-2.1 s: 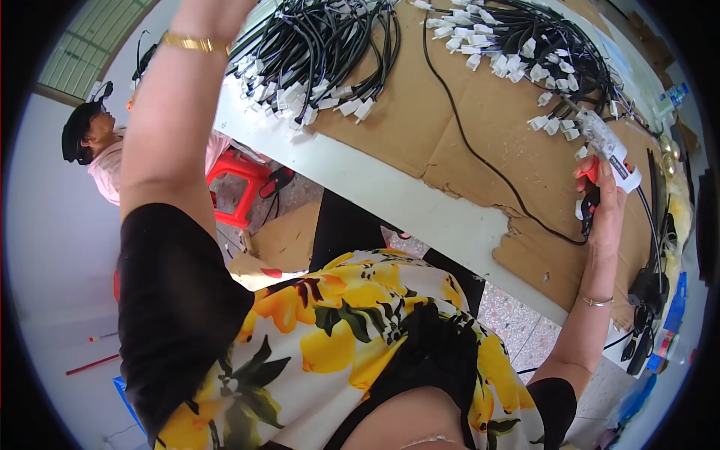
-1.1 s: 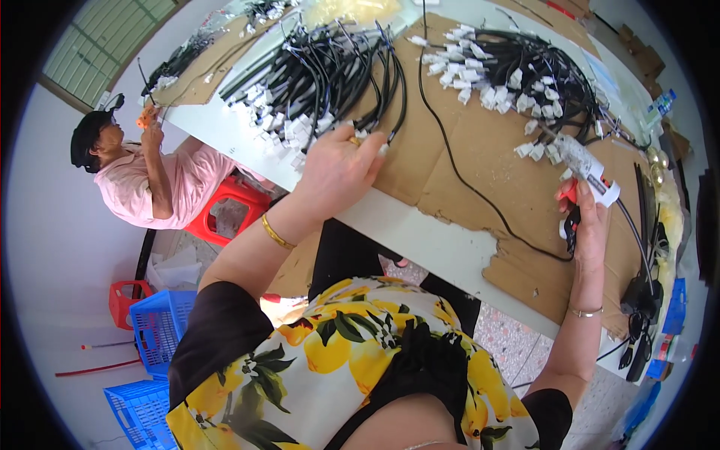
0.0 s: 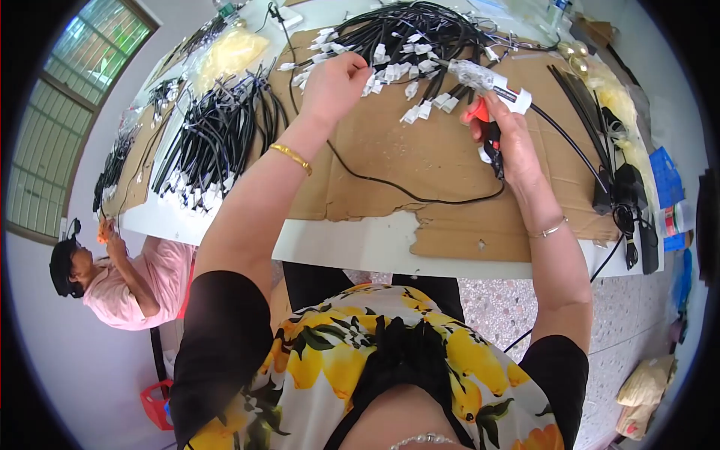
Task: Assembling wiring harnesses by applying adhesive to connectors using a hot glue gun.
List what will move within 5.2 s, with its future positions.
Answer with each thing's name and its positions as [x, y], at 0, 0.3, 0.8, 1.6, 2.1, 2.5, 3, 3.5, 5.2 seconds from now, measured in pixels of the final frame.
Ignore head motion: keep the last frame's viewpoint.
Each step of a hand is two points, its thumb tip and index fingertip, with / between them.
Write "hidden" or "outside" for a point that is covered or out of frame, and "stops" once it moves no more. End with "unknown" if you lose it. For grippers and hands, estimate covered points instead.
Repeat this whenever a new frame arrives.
white hot glue gun with red trigger: [486, 88] [488, 87] [499, 83] [503, 82] [506, 83] [508, 83] [500, 72] [489, 60] [465, 103]
black cable with white connector: hidden [400, 46] [393, 46] [379, 45] [386, 25] [433, 69] [423, 51] [396, 40] [433, 58]
left hand: [369, 71]/[363, 67] [396, 75]/[380, 75] outside [388, 97]/[391, 88] [355, 25]/[359, 23] [412, 88]/[417, 81] [440, 100]/[430, 78] [398, 101]/[398, 86] [389, 112]/[384, 100]
right hand: [490, 93]/[475, 106] [492, 92]/[474, 108] [506, 90]/[483, 104] [513, 92]/[487, 101] [516, 94]/[492, 105] [526, 91]/[496, 105] [521, 82]/[491, 97] [505, 74]/[481, 90] [462, 118]/[458, 125]

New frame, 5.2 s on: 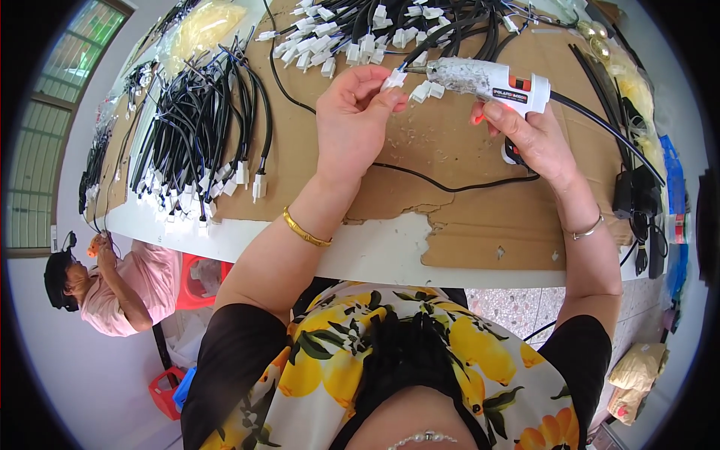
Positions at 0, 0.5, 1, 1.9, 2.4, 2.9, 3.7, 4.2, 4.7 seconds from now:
black cable with white connector: [452, 26] [447, 25] [448, 23] [447, 28] [448, 30] [450, 34] [454, 42] stops
right hand: [492, 107]/[481, 110] [480, 110]/[486, 113] [481, 110]/[487, 112] [484, 110]/[488, 105] [485, 110]/[492, 110] [484, 110]/[491, 106] [486, 112]/[489, 106] [487, 109]/[494, 109] [488, 104]/[496, 108]

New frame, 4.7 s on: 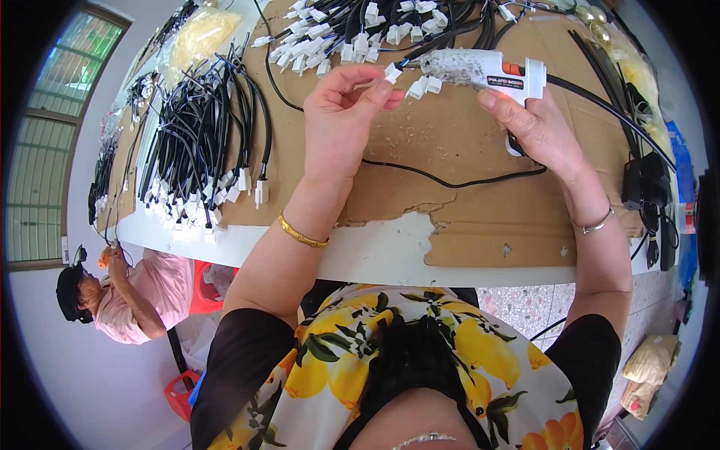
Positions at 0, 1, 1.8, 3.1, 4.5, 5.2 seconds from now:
black cable with white connector: [448, 33] [443, 28] [439, 39] [441, 39] [441, 37] [439, 44]
left hand: [387, 86]/[383, 67] [395, 93]/[389, 71] [388, 93]/[377, 80] [388, 94]/[377, 83] stops
right hand: [485, 97]/[495, 101] [491, 98]/[503, 114] [480, 108]/[490, 110] [478, 108]/[485, 106] [485, 103]/[480, 102] [478, 112]/[485, 107]

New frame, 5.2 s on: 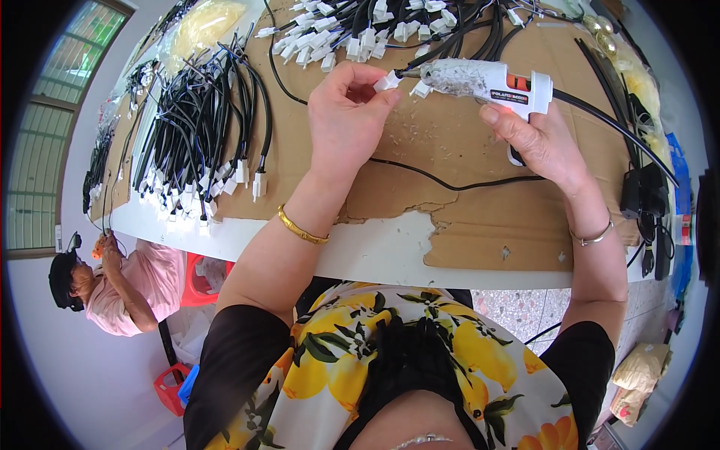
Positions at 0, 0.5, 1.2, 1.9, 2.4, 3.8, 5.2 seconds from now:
left hand: [395, 93]/[383, 83] [394, 93]/[384, 82] [392, 94]/[382, 83] [393, 91]/[382, 78] [397, 88]/[389, 69] [395, 94]/[395, 74] [386, 88]/[376, 69]

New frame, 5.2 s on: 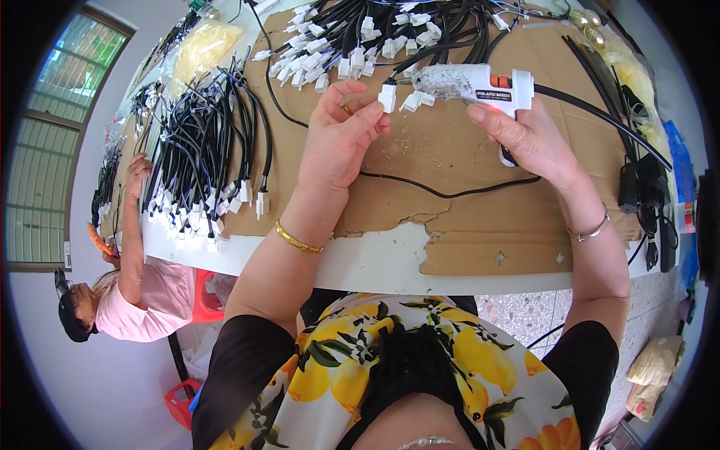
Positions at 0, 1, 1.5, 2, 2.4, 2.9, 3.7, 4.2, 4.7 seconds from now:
white hot glue gun with red trigger: [476, 85] [554, 50] [576, 69] [554, 84] [552, 86] [550, 86] [547, 89] [543, 89] [542, 90]
black cable with white connector: [433, 49] [429, 41] outside [347, 2] [309, 48] [280, 90] [278, 113] [275, 120] [282, 126]
left hand: [375, 105]/[365, 88] [353, 91]/[340, 82] outside [89, 86]/[90, 84] [135, 104]/[129, 111] [268, 168]/[250, 165] [253, 207]/[246, 194] [254, 216]/[244, 209] [224, 158]/[216, 155]
right hand: [471, 115]/[478, 110] [569, 66]/[531, 85] [587, 88]/[554, 99] [568, 99]/[542, 115] [565, 101]/[542, 120] [568, 104]/[538, 122] [560, 106]/[535, 124] stops

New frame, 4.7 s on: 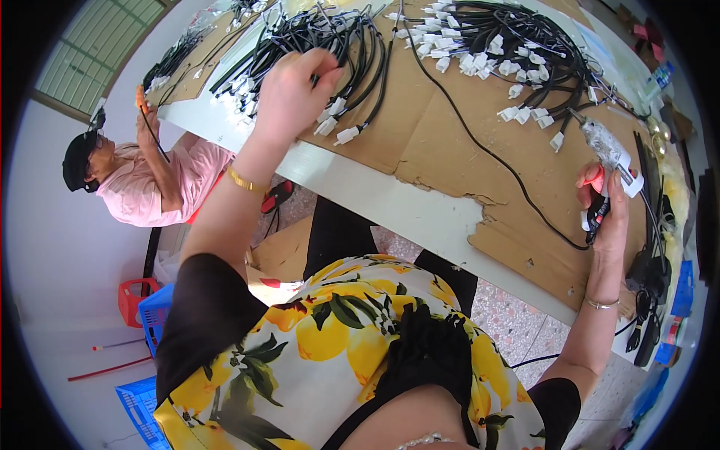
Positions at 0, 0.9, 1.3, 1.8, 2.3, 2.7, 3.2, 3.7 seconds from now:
black cable with white connector: [386, 81] [386, 81] [386, 81] [363, 94] [349, 74] stops
black cable with white connector: hidden hidden hidden hidden [273, 40] [260, 77] [274, 54] hidden
left hand: [339, 74]/[333, 67] [311, 55]/[332, 39] [313, 49]/[327, 34] [370, 72]/[375, 70] [243, 50]/[249, 43] [241, 111]/[243, 93] [255, 83]/[257, 67] [511, 106]/[510, 91]

